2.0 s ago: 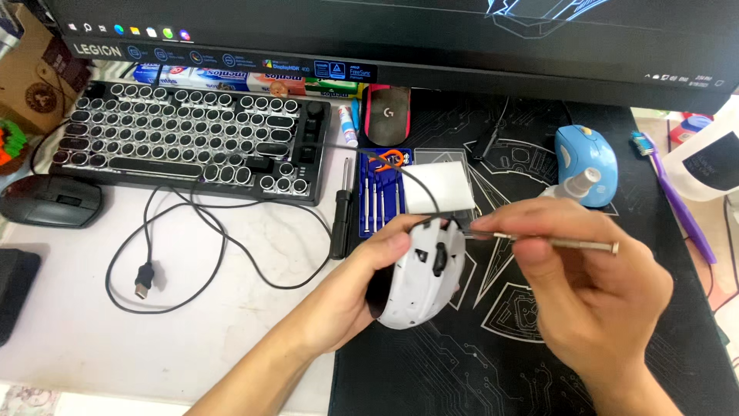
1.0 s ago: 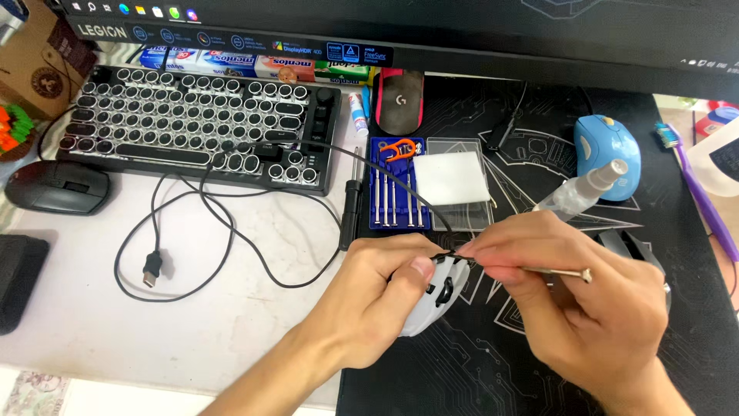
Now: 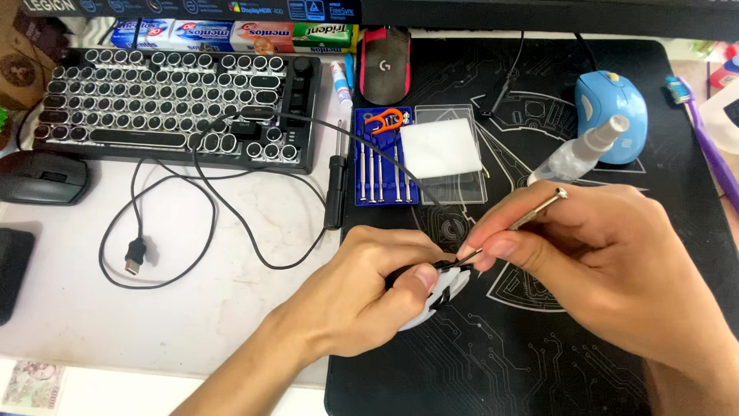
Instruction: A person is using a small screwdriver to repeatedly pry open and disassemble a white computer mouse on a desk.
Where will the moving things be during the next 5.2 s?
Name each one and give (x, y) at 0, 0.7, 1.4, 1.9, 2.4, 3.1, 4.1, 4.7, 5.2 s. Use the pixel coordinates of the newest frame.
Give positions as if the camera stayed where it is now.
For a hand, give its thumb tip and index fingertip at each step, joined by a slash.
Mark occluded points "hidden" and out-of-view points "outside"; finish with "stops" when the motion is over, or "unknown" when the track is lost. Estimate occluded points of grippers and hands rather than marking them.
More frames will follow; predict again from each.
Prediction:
white wired computer mouse: (425, 294) (408, 274) (407, 281) (404, 275) (404, 275) (410, 281) (413, 281) (420, 292) (411, 283)
small silver screwdriver: (514, 226) (558, 289) (477, 282) (460, 312) (447, 313) (466, 215) (471, 244) (458, 202) (529, 209)
left hand: (427, 268)/(436, 290) (395, 221)/(393, 272) (400, 224)/(369, 266) (392, 219)/(369, 266) (390, 216)/(370, 260) (402, 221)/(371, 271) (403, 222)/(377, 275) (416, 243)/(378, 279) (400, 227)/(455, 269)
right hand: (487, 235)/(476, 254) (497, 250)/(483, 258) (437, 253)/(435, 261) (442, 259)/(416, 262) (417, 259)/(408, 257) (450, 214)/(438, 226) (467, 231)/(439, 245) (443, 215)/(442, 245) (483, 223)/(466, 223)

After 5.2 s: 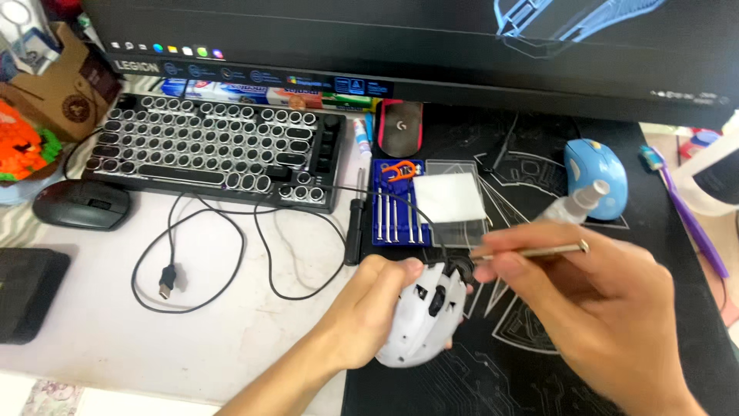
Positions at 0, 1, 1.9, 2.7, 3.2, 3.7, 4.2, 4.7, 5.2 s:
white wired computer mouse: (423, 315) (423, 325) (424, 324) (424, 322) (426, 340) (422, 330) (423, 330) (426, 335) (431, 348)
small silver screwdriver: (525, 253) (480, 245) (506, 290) (510, 282) (493, 260) (501, 277) (498, 285) (482, 281) (479, 259)
left hand: (415, 265)/(461, 305) (421, 276)/(388, 304) (420, 272)/(414, 317) (421, 270)/(441, 336) (433, 289)/(471, 333) (428, 278)/(462, 325) (425, 275)/(465, 323) (434, 279)/(441, 356) (445, 295)/(394, 313)
right hand: (489, 263)/(474, 263) (462, 251)/(459, 274) (475, 276)/(478, 283) (485, 276)/(479, 287) (478, 269)/(474, 279) (487, 279)/(486, 284) (483, 279)/(483, 279) (465, 278)/(471, 285) (461, 268)/(472, 294)

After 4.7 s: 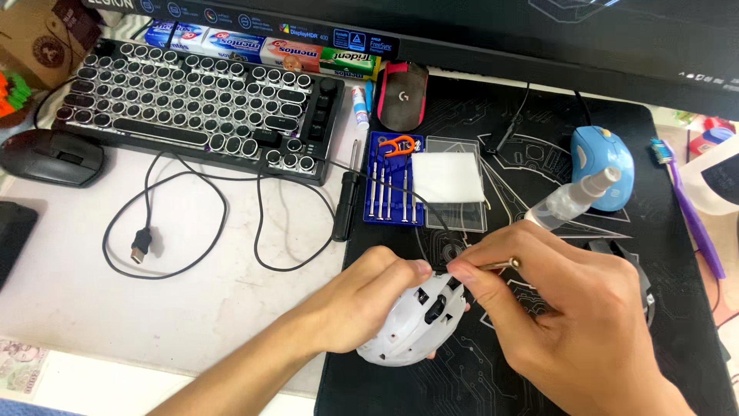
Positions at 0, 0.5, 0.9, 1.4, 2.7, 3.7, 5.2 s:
white wired computer mouse: (416, 321) (420, 335) (419, 336) (417, 340) (411, 322) (451, 269) (441, 224)
small silver screwdriver: (483, 268) (480, 244) (479, 246) (475, 252) (489, 235) (508, 231) (480, 245)
left hand: (429, 263)/(431, 344) (439, 280)/(384, 296) (438, 284)/(388, 299) (441, 291)/(386, 304) (425, 264)/(464, 314) (417, 231)/(449, 216) (442, 284)/(413, 208)
right hand: (465, 264)/(470, 272) (459, 253)/(469, 281) (460, 247)/(463, 273) (459, 253)/(468, 270) (474, 237)/(464, 248) (486, 226)/(493, 222) (470, 242)/(465, 242)

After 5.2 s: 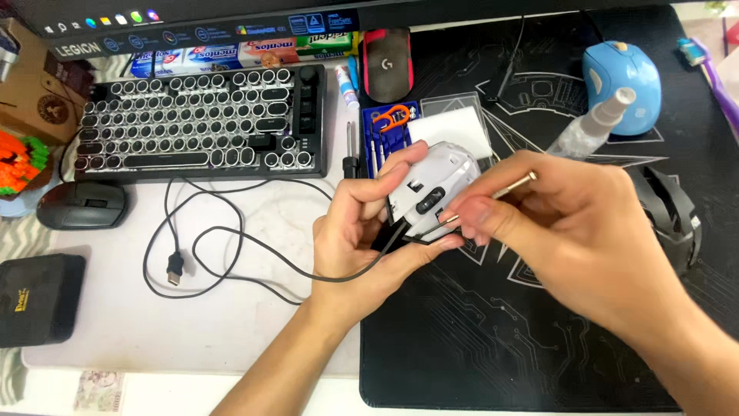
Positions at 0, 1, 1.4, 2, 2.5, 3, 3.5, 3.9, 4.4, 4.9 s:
white wired computer mouse: (433, 192) (422, 235) (419, 238) (410, 225) (401, 226) (400, 233) (400, 233) (439, 244) (434, 265) (433, 271)
small silver screwdriver: (478, 205) (483, 254) (477, 251) (484, 284) (465, 317) (454, 248) (439, 234) (486, 229) (501, 196) (539, 197)
left hand: (448, 251)/(400, 183) (462, 260)/(421, 186) (458, 253)/(422, 199) (440, 227)/(412, 188) (429, 220)/(398, 184) (433, 232)/(398, 193) (427, 238)/(397, 195) (438, 241)/(457, 189) (391, 193)/(494, 236) (417, 210)/(493, 269)
right hand: (467, 204)/(462, 205) (464, 261)/(452, 267) (465, 253)/(449, 257) (453, 270)/(442, 272) (443, 293)/(431, 284) (450, 245)/(436, 256) (439, 235)/(426, 242) (468, 239)/(450, 230) (503, 187)/(482, 204) (532, 194)/(515, 185)

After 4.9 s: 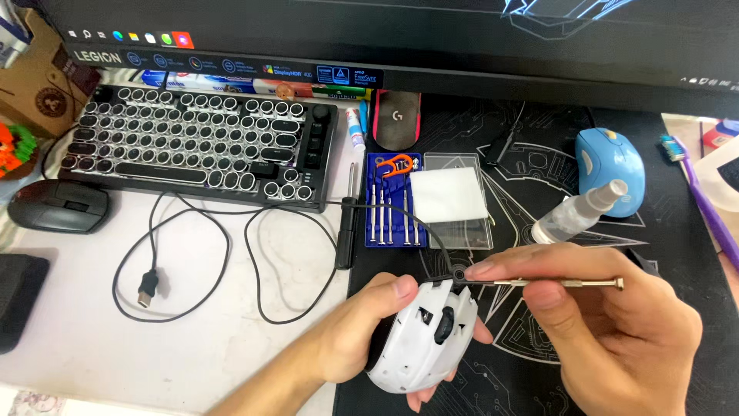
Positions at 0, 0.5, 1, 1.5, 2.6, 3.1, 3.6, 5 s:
white wired computer mouse: (423, 337) (432, 334) (432, 336) (442, 347) (442, 357) (439, 351) (442, 357) (391, 266)
small silver screwdriver: (537, 282) (533, 291) (525, 321) (523, 300) (527, 278) (525, 338) (505, 291) hidden
left hand: (416, 275)/(482, 341) (431, 289)/(464, 348) (429, 288)/(412, 334) (438, 296)/(392, 335) (445, 311)/(397, 334) (441, 299)/(391, 331) (448, 306)/(392, 330) (348, 217)/(433, 253)
right hand: (531, 278)/(514, 264) (528, 291)/(507, 287) (497, 300)/(488, 301) (503, 287)/(495, 298) (496, 291)/(481, 307) (504, 314)/(495, 330) (480, 296)/(466, 303) (443, 277)/(450, 236)

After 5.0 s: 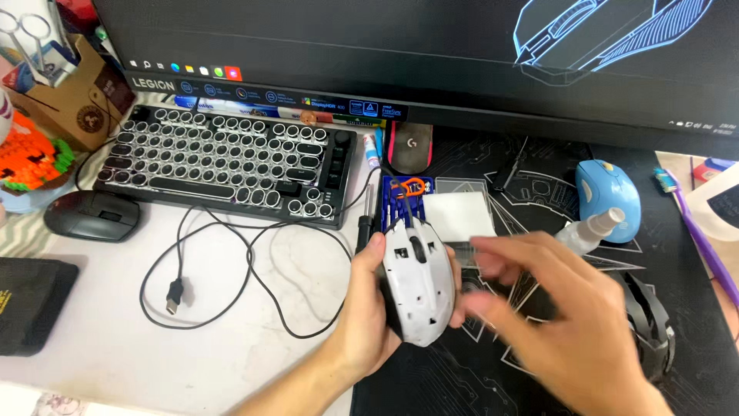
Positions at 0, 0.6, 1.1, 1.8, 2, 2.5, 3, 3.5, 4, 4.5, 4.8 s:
white wired computer mouse: (417, 281) (450, 301) (447, 316) (457, 324) (457, 323) (392, 247) (415, 251) (425, 269) (426, 274) (428, 269) (435, 268)
small silver screwdriver: hidden (494, 321) (494, 321) (490, 316) (489, 315) (487, 313) (563, 278) (513, 298) (507, 291) (494, 337) (485, 344)
left hand: (378, 234)/(456, 270) (430, 255)/(481, 275) (437, 250)/(476, 317) (464, 279)/(479, 333) (465, 287)/(483, 320) (355, 211)/(432, 208) (448, 307)/(392, 223) (465, 326)/(407, 247) (470, 326)/(414, 251) (462, 320)/(408, 248) (467, 323)/(415, 252)
right hand: (466, 293)/(473, 254) (424, 343)/(437, 254) (451, 337)/(454, 266) (446, 322)/(478, 295) (449, 323)/(482, 298) (477, 293)/(484, 287) (530, 306)/(530, 225) (493, 287)/(513, 303) (491, 283)/(506, 296) (461, 313)/(486, 335) (457, 332)/(481, 336)

